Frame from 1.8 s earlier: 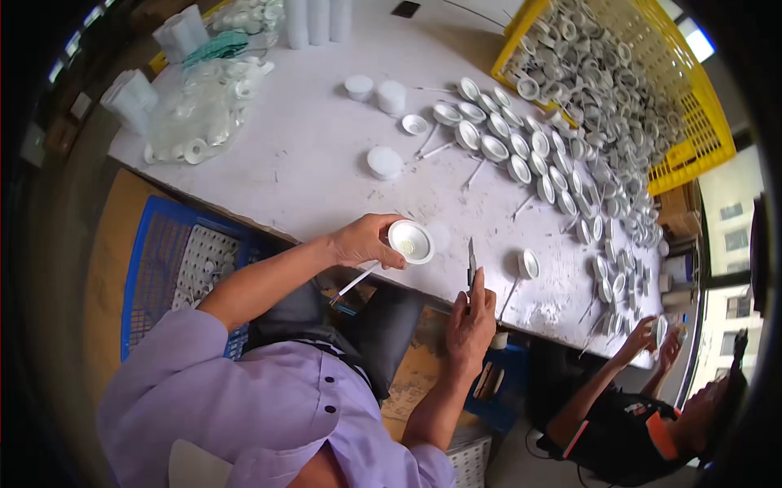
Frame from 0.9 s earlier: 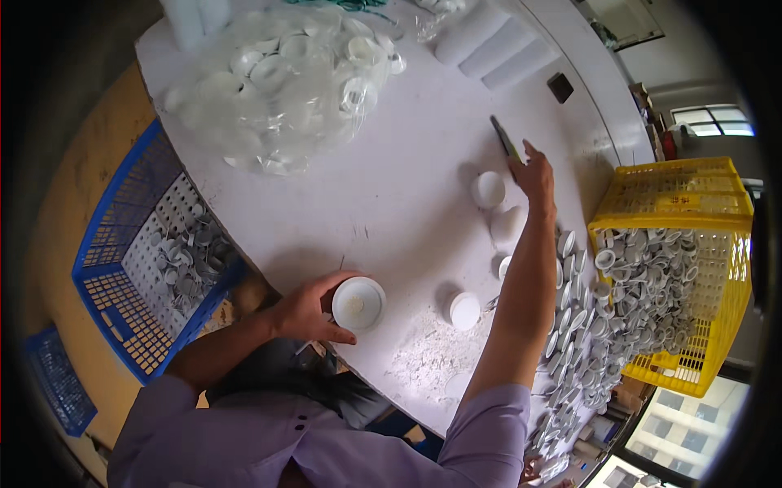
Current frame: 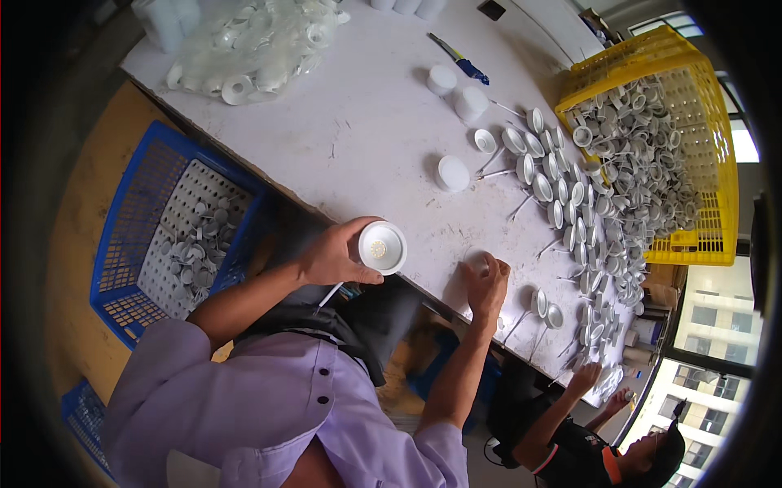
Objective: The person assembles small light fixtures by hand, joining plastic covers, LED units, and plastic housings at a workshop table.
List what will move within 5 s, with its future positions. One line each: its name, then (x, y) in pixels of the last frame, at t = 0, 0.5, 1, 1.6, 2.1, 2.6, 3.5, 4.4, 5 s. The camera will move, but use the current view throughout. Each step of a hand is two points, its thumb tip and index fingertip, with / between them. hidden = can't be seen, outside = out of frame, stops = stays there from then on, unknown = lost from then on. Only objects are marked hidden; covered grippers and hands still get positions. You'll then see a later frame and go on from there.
white LED housing with wire: (381, 248) (365, 263) (380, 258) (384, 253) (381, 253) (380, 254) (379, 253) (215, 215) hidden
translucent white cover disc: (477, 262) (475, 270) (424, 286) (388, 256) (381, 254) (381, 255) (380, 254) (215, 215) hidden
white LED housing with wire: (539, 304) (539, 304) (539, 304) (539, 304) (539, 304) (539, 304) (539, 304) (539, 304) (526, 287)
left hand: (378, 279)/(383, 227) (368, 299)/(371, 244) (380, 296)/(383, 230) (394, 269)/(390, 234) (388, 263)/(386, 231) (387, 259)/(387, 232) (384, 258)/(387, 234) (215, 220)/(214, 202) (174, 246)/(172, 237)
right hand: (468, 268)/(488, 255) (468, 271)/(482, 260) (430, 290)/(430, 272) (400, 264)/(401, 254) (396, 261)/(398, 255) (393, 260)/(397, 255) (393, 258)/(396, 259) (436, 287)/(441, 282) (518, 308)/(518, 313)

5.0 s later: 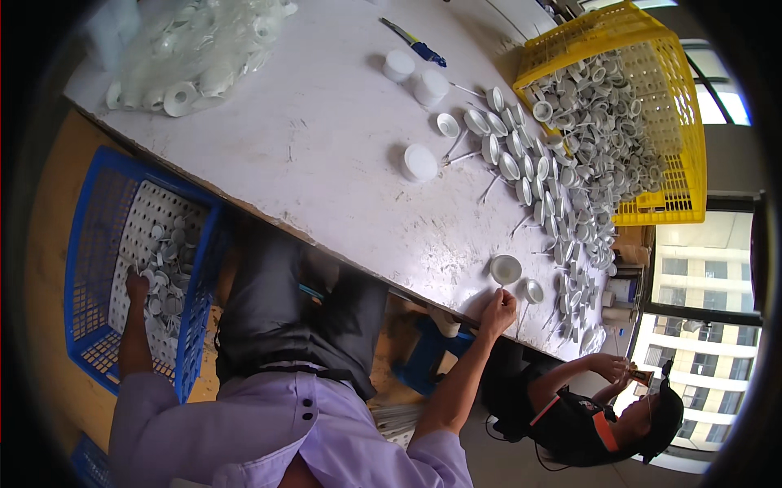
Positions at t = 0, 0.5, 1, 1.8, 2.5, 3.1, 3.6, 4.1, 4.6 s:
white LED housing with wire: (506, 270) (397, 235) (343, 237) (352, 229) (365, 251) (365, 251) (363, 254) (359, 254) (157, 255)
translucent white cover disc: hidden hidden (420, 163) (418, 244) (372, 248) (365, 249) (362, 252) (358, 252) (157, 255)
left hand: (142, 276)/(139, 267) (392, 276)/(385, 222) (358, 272)/(339, 212) (362, 258)/(347, 202) (374, 278)/(373, 226) (371, 257)/(366, 227) (365, 260)/(366, 226) (361, 258)/(360, 228) (158, 264)/(153, 245)
right hand: (501, 291)/(501, 296) (395, 260)/(390, 266) (439, 166)/(439, 180) (419, 258)/(420, 253) (380, 270)/(382, 263) (373, 275)/(374, 262) (379, 256)/(379, 242) (367, 253)/(371, 256) (497, 299)/(506, 301)

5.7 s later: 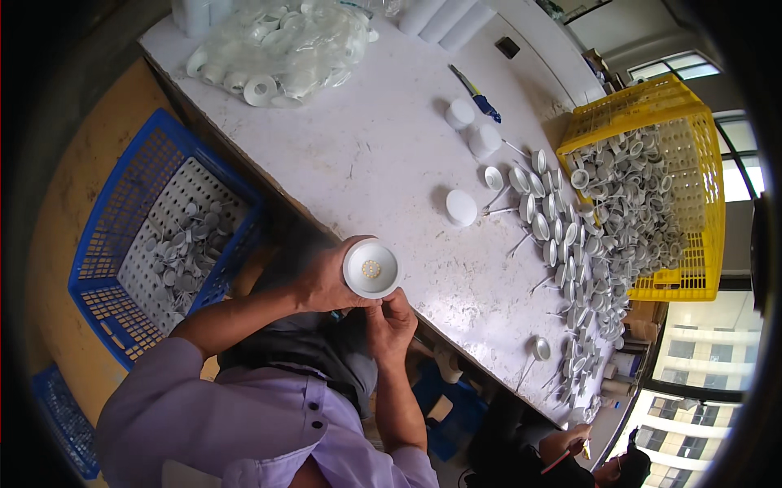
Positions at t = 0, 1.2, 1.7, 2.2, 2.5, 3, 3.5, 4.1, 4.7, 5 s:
white LED housing with wire: (371, 268) (380, 272) (392, 260) (393, 264) (395, 268) (395, 268) (391, 267) (392, 268) (386, 270) (355, 260)
translucent white cover disc: hidden (483, 224) (460, 266) (420, 287) (415, 287) (402, 274) (396, 271) (397, 272) (391, 274) (357, 261)
left hand: (375, 301)/(374, 241) (385, 305)/(387, 250) (399, 294)/(401, 240) (396, 297)/(405, 242) (392, 302)/(409, 247) (404, 296)/(407, 249) (400, 283)/(404, 247) (399, 268)/(407, 249) (393, 276)/(403, 254) (348, 273)/(361, 235)
right hand: (373, 295)/(376, 297) (491, 228)/(487, 230) (463, 278)/(464, 269) (426, 308)/(434, 295) (426, 296)/(435, 285) (411, 288)/(415, 281) (411, 282)/(413, 280) (411, 283)/(413, 282) (404, 284)/(409, 284) (432, 305)/(437, 299)

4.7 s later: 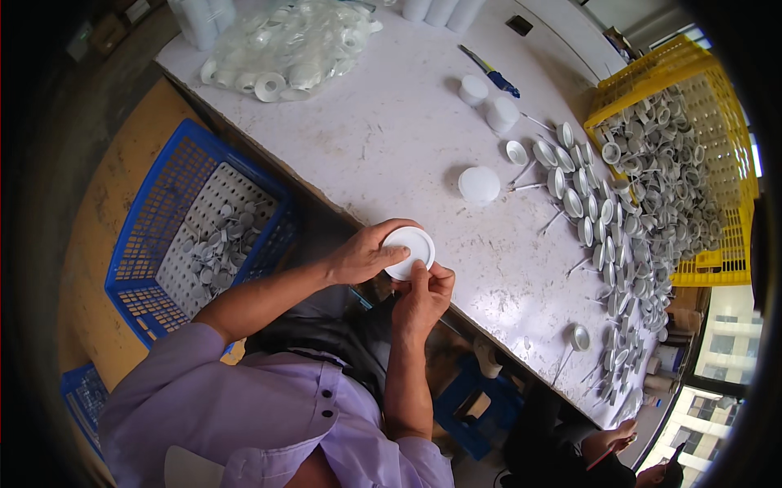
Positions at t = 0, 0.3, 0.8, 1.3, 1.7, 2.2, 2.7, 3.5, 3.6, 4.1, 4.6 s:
white LED housing with wire: (408, 253) (373, 241) (201, 227) hidden hidden hidden hidden hidden hidden hidden hidden
translucent white cover disc: (408, 253) (373, 241) (201, 227) hidden hidden hidden hidden hidden hidden hidden hidden
white LED housing with wire: (578, 337) (578, 337) (578, 337) (523, 274) (372, 227) (362, 237) (395, 236) (422, 249) (420, 250) stops
translucent white cover disc: hidden hidden hidden hidden hidden (490, 187) (503, 239) (432, 255) (425, 253) (418, 252) (413, 247)
left hand: (408, 253)/(420, 231) (364, 252)/(377, 215) (203, 230)/(202, 218) (339, 280)/(348, 250) (392, 264)/(386, 211) (381, 276)/(378, 227) (404, 272)/(401, 216) (427, 278)/(432, 225) (429, 273)/(428, 226) (422, 264)/(426, 225) (413, 256)/(423, 222)
right hand: (423, 263)/(429, 263) (455, 286)/(461, 279) (568, 356)/(571, 359) (502, 301)/(499, 302) (446, 253)/(448, 251) (503, 191)/(512, 200) (509, 250)/(508, 242) (437, 285)/(441, 270) (432, 285)/(436, 269) (441, 267)/(444, 252) (430, 253)/(429, 243)

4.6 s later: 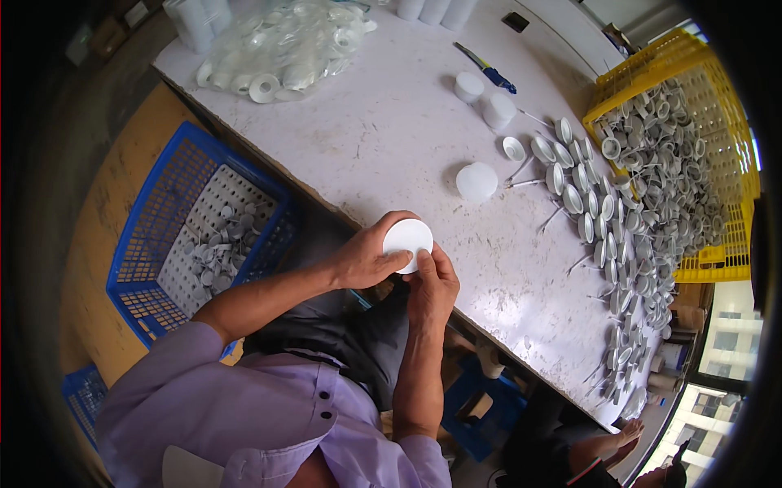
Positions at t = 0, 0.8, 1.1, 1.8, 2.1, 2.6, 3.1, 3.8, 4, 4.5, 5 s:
white LED housing with wire: (407, 246) (402, 247) (248, 207) hidden hidden hidden hidden hidden hidden hidden hidden
translucent white cover disc: (407, 246) (402, 247) (248, 207) hidden hidden hidden hidden hidden hidden hidden hidden
short stack of white discs: (468, 87) (468, 87) (468, 87) (468, 87) (468, 87) (468, 87) (455, 99) (441, 149) (443, 156) (450, 160) (450, 160)
left hand: (407, 255)/(416, 221) (397, 256)/(410, 221) (247, 208)/(248, 194) (192, 251)/(188, 238) (259, 256)/(263, 248) (378, 165)/(389, 156) (349, 182)/(358, 179) (350, 216)/(360, 215) (352, 221)/(362, 221) (348, 218)/(357, 218) (345, 216)/(355, 216)
right hand: (424, 252)/(423, 241) (418, 252)/(423, 253) (490, 218)/(496, 219) (491, 188)/(506, 193) (524, 184)/(542, 185) (466, 90)/(482, 62) (446, 102)/(456, 91) (438, 154)/(438, 141) (441, 165)/(443, 144) (507, 162)/(528, 150) (508, 159)/(530, 146)

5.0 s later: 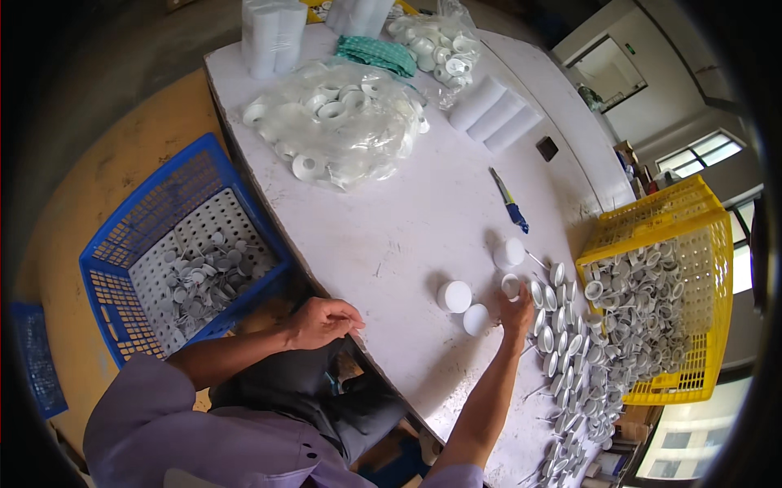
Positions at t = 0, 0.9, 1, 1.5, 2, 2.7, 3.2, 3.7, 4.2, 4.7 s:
tall stack of white discs: (508, 254) (508, 254) (508, 254) (497, 256) (486, 265) stops
small white reflector cup: (511, 287) (523, 263) stops
left hand: (351, 324)/(359, 325) (346, 319)/(353, 323) (345, 320)/(353, 323) (347, 320)/(355, 323) (346, 320)/(354, 321) (417, 305)/(423, 273) (435, 302)/(438, 275) (415, 333)/(423, 327) (404, 355)/(411, 353) (404, 355)/(413, 351)
right hand: (501, 293)/(523, 284) (527, 245)/(538, 234) (516, 237)/(524, 230) (493, 246)/(501, 243) (483, 252)/(491, 248) outside unknown

